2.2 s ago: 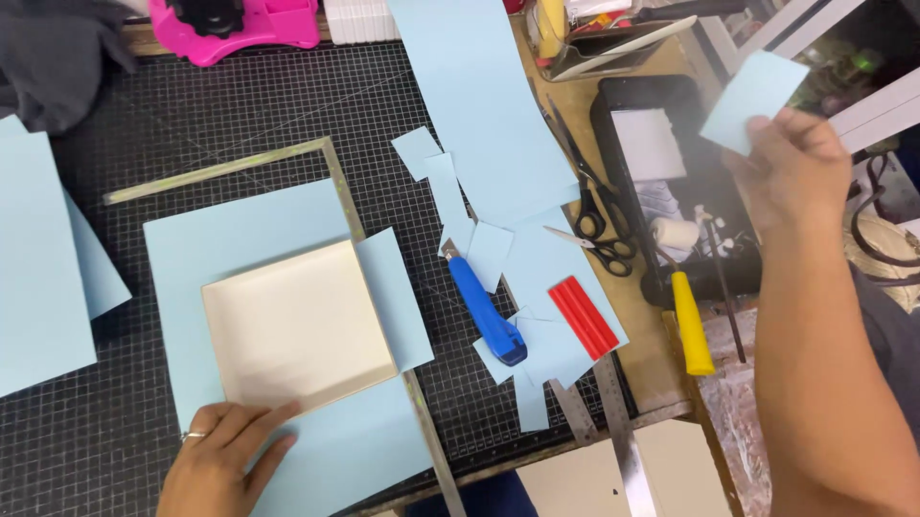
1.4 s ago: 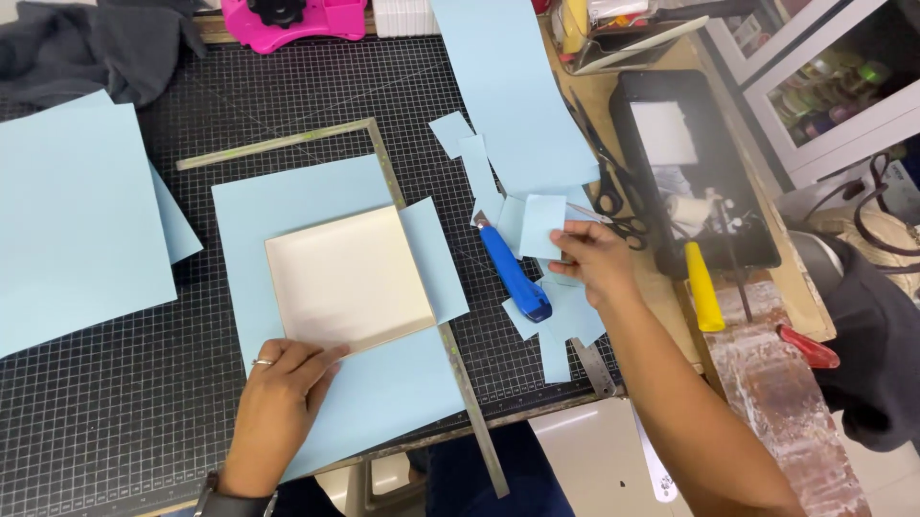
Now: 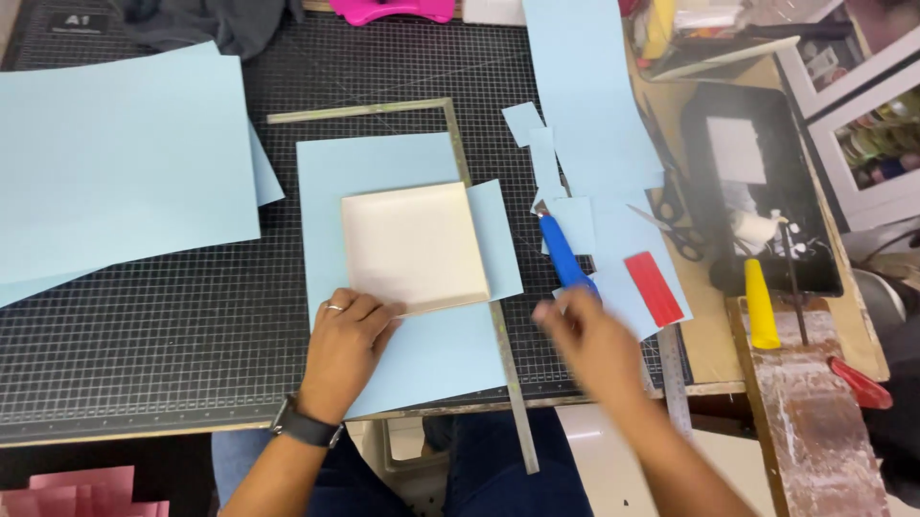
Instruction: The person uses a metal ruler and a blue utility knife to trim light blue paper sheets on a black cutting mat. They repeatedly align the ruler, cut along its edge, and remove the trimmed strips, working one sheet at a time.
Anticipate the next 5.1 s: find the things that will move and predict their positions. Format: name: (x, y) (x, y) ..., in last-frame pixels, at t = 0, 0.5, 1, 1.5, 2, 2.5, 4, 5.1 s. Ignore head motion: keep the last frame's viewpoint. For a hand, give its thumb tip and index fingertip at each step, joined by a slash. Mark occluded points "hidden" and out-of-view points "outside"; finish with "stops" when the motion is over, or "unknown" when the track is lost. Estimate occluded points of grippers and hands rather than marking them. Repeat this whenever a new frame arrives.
white box tray on light blue paper: (414, 250) (390, 281) (400, 276) (411, 257) (415, 250) (412, 250) (414, 246) (402, 283)
L-shaped metal ruler: (493, 299) (524, 247) (506, 253) (488, 268) (497, 279) (496, 278) (495, 269) (489, 268)
blue utility knife: (562, 253) (562, 253) (562, 253) (562, 253) (564, 256) (541, 345) (520, 346) (563, 344)
left hand: (397, 320)/(400, 314) (413, 358)/(414, 344) (474, 282)/(452, 240) (467, 249)/(489, 217) (481, 277)/(483, 272) (480, 277)/(477, 275) (483, 275)/(477, 276) (383, 364)/(389, 355)
right hand: (538, 311)/(558, 313) (572, 376)/(571, 338) (544, 387)/(550, 352) (524, 408)/(530, 369) (560, 288)/(586, 256) (534, 378)/(548, 332) (517, 390)/(512, 346) (533, 420)/(527, 374)

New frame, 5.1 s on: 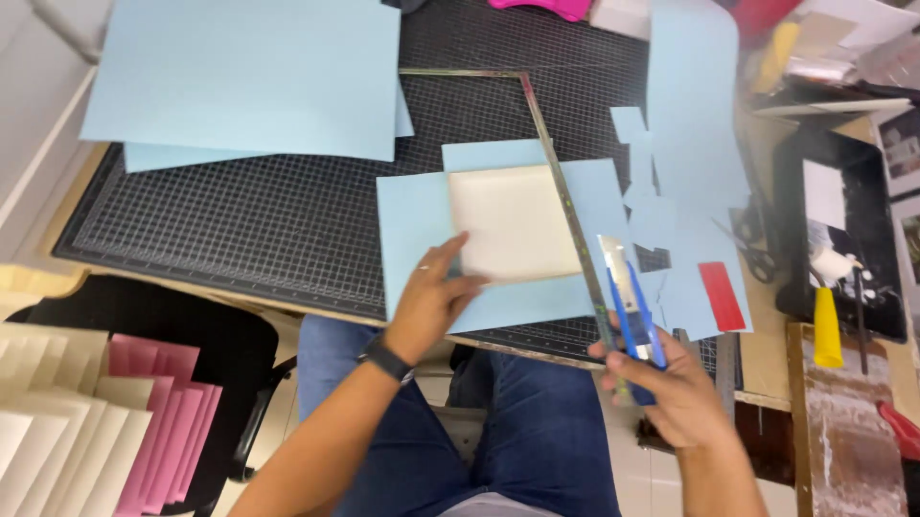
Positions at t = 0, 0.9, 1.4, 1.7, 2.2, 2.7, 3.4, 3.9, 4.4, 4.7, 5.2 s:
white box tray on light blue paper: (515, 223) (554, 179) (554, 179) (554, 179) (560, 183) stops
L-shaped metal ruler: (578, 237) (516, 251) (555, 278) (541, 308) (527, 305) (528, 307) (527, 303) (527, 303) (527, 301) (528, 302) (535, 306)
blue utility knife: (632, 319) (551, 362) (623, 427) (638, 458) (588, 425) (596, 421) (545, 293) (541, 294) (532, 285) (550, 333) (585, 415)
left hand: (478, 290)/(485, 284) (492, 225)/(490, 201) (500, 254)/(508, 227) (515, 288)/(522, 267) (510, 254)/(500, 215) (511, 256)/(504, 213) (509, 255)/(502, 213) (510, 254)/(503, 213) (511, 254)/(503, 214) (510, 256)/(503, 212) (472, 219)/(482, 211)
right hand: (610, 362)/(608, 326) (533, 405)/(538, 369) (597, 477)/(605, 432) (630, 501)/(625, 456) (562, 459)/(569, 425) (583, 450)/(590, 427) (547, 315)/(546, 270) (545, 317)/(543, 270) (540, 321)/(534, 269) (553, 368)/(549, 314) (565, 463)/(573, 405)

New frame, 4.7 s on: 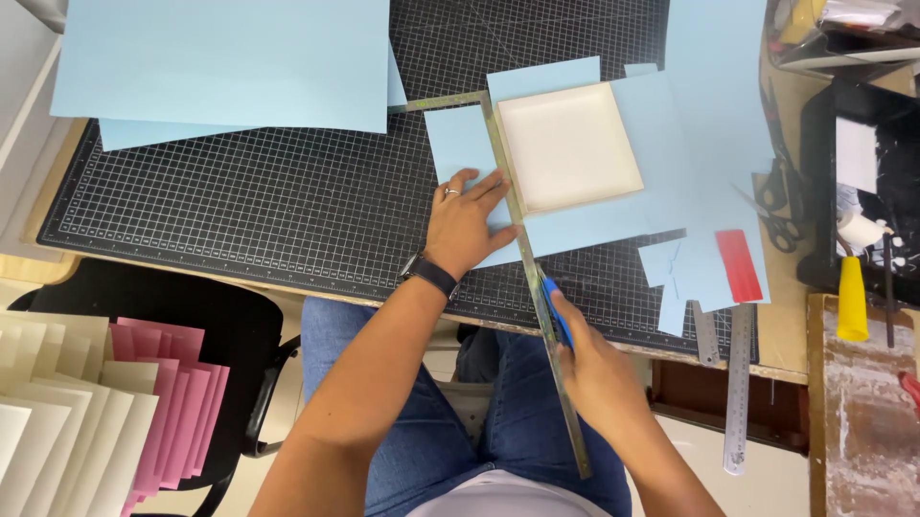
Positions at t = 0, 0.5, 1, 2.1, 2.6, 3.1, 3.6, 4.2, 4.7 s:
white box tray on light blue paper: (568, 149) (575, 151) (535, 184) (508, 189) (524, 179) (531, 174) (526, 175) stops
L-shaped metal ruler: (535, 279) (542, 284) (679, 240) (603, 265) (588, 253) (586, 245) stops
blue utility knife: (558, 312) (594, 395) (732, 390) (637, 336) (617, 340) (604, 333) (629, 321) (602, 294) (601, 346)
left hand: (515, 231)/(508, 184) (474, 193)/(485, 184) (551, 256)/(582, 225) (568, 226)/(563, 174) (563, 244)/(579, 218) (582, 268)/(601, 251) (579, 273)/(585, 251) (574, 277)/(577, 255) (573, 276)/(576, 254)
right hand: (561, 348)/(557, 292) (574, 444)/(582, 385) (691, 428)/(699, 378) (614, 372)/(613, 345) (591, 368)/(601, 344) (579, 362)/(593, 351) (615, 346)/(645, 300) (595, 322)/(610, 274) (598, 377)/(607, 324)

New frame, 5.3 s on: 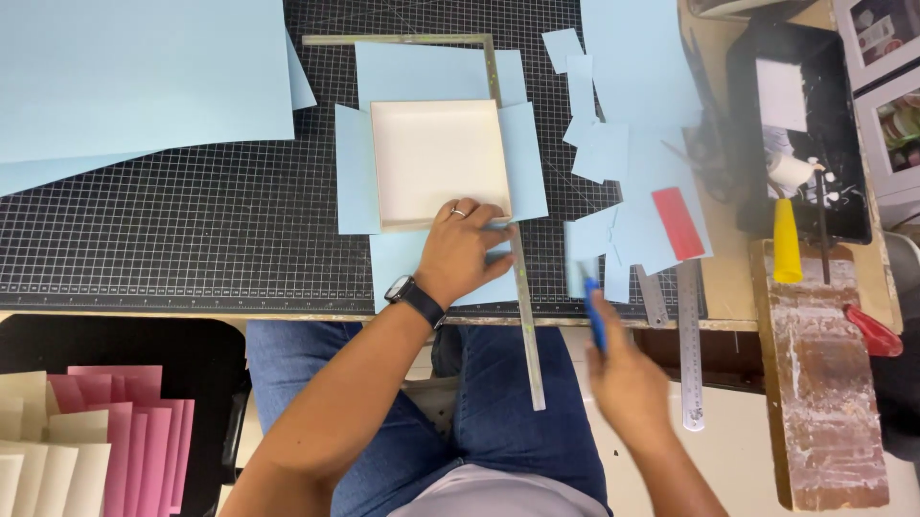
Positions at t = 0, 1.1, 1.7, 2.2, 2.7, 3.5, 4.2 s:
blue utility knife: (595, 316) (545, 105) (542, 93) (529, 82) (539, 90) (508, 74) (538, 100)
narrow light blue paper strip: (581, 258) (613, 211) (613, 211) (613, 211) (613, 211) hidden hidden
left hand: (512, 257)/(511, 237) (476, 119)/(486, 92) (480, 118)/(494, 97) (479, 117)/(488, 96) (479, 113)/(492, 90) (479, 116)/(488, 95) (482, 117)/(485, 98)
right hand: (590, 346)/(599, 292) (522, 138)/(539, 120) (528, 111)/(547, 87) (518, 101)/(533, 60) (524, 112)/(545, 75) (506, 99)/(515, 57) (537, 131)/(543, 89)

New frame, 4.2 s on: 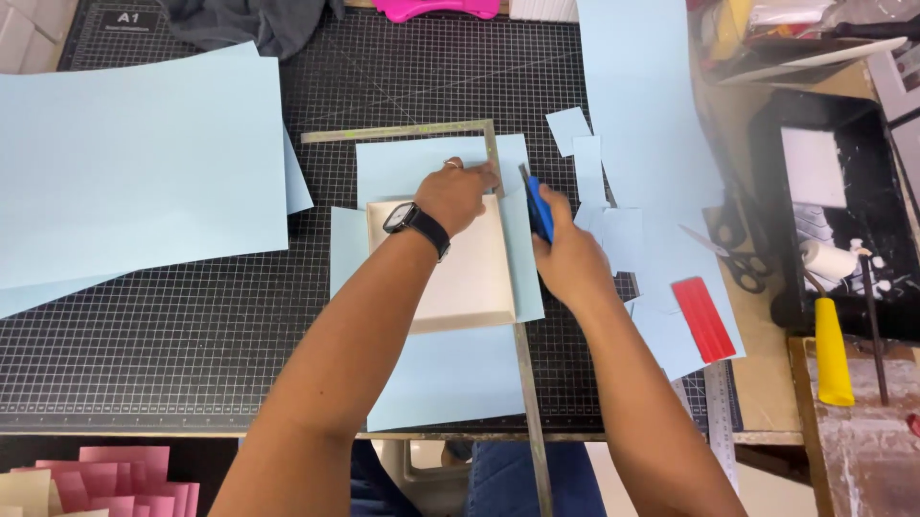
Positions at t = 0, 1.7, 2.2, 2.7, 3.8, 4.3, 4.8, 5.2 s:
white box tray on light blue paper: (440, 263) outside outside outside hidden hidden hidden hidden
L-shaped metal ruler: (519, 326) (476, 397) (509, 339) (529, 303) (515, 301) (505, 319) stops
blue utility knife: (539, 207) hidden hidden (591, 436) (600, 424) (572, 446) (568, 449) (570, 440)
white box tray on light blue paper: (129, 169) (129, 169) (129, 169) (71, 153) (421, 295) (421, 307) (425, 297) (425, 299)
left hand: (483, 210)/(487, 188) outside (138, 366)/(82, 321) (93, 199)/(99, 189) (285, 257)/(270, 241) (474, 299)/(504, 291) (488, 307)/(503, 317) (486, 305)/(497, 319)

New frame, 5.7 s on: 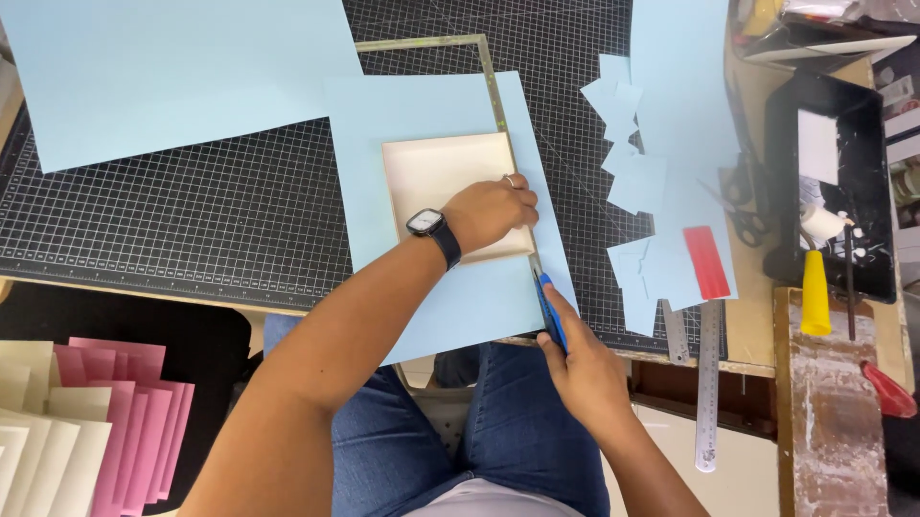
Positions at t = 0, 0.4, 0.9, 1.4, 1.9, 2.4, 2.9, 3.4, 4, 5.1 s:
L-shaped metal ruler: (520, 215) (522, 216) (523, 211) (524, 218) (562, 191) (484, 205) (512, 225) (531, 217) (489, 250) (493, 241)
blue utility knife: (551, 307) (546, 305) (552, 332) (593, 353) (671, 311) (536, 326) (590, 357) (630, 364) (605, 392) (572, 305)
white box tray on light blue paper: (457, 200) (456, 201) (456, 199) (455, 201) (480, 198) (511, 152) (506, 149) (506, 149) (507, 153) (520, 147)
large light blue paper sheet: (180, 65) (180, 65) (180, 65) (180, 65) (180, 65) (180, 65) (166, 43) outside (187, 24) (187, 24)
left hand: (509, 215)/(511, 228) (505, 215)/(512, 229) (508, 216)/(511, 228) (523, 214)/(536, 220) (452, 269)/(461, 259) (479, 229)/(465, 187) (230, 95)/(173, 126) (302, 90)/(266, 64) (457, 221)/(447, 196) (488, 236)/(460, 182)
right hand: (544, 337)/(550, 287) (540, 339)/(547, 287) (556, 366)/(552, 313) (568, 382)/(585, 365) (642, 347)/(629, 297) (510, 367)/(517, 316) (562, 407)/(566, 349) (598, 422)/(602, 358) (585, 437)/(581, 380) (567, 335)/(577, 279)

